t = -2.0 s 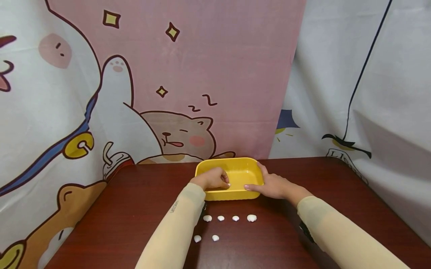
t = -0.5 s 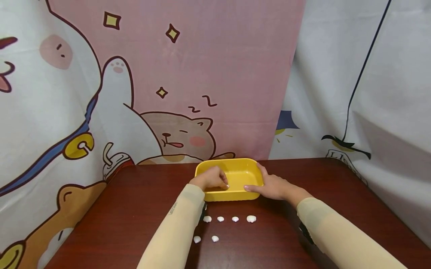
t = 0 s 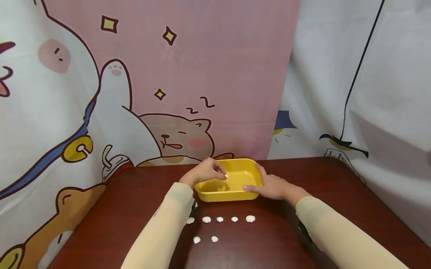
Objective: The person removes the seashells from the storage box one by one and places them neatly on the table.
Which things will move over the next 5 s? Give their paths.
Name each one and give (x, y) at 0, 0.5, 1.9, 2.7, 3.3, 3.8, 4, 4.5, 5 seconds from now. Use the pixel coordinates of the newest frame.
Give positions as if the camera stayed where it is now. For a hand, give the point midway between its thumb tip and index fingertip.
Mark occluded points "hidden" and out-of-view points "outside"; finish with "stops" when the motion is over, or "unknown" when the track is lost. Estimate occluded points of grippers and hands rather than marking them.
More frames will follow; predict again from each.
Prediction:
small white seashell: (226, 176) (235, 214) (232, 240) stops
left hand: (231, 180) (239, 216) (219, 190) (249, 192) (249, 192) (252, 192) (252, 191) (255, 189) (253, 178)

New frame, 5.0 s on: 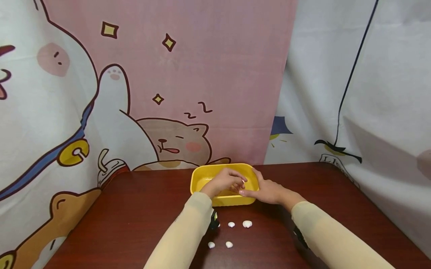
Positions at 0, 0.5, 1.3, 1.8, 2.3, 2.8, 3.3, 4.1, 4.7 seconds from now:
small white seashell: (243, 182) hidden hidden hidden hidden hidden (234, 189) (236, 214) (240, 236)
left hand: (250, 182) (246, 175) (250, 196) (243, 198) (243, 187) (242, 182) (242, 194) (246, 221) (250, 244)

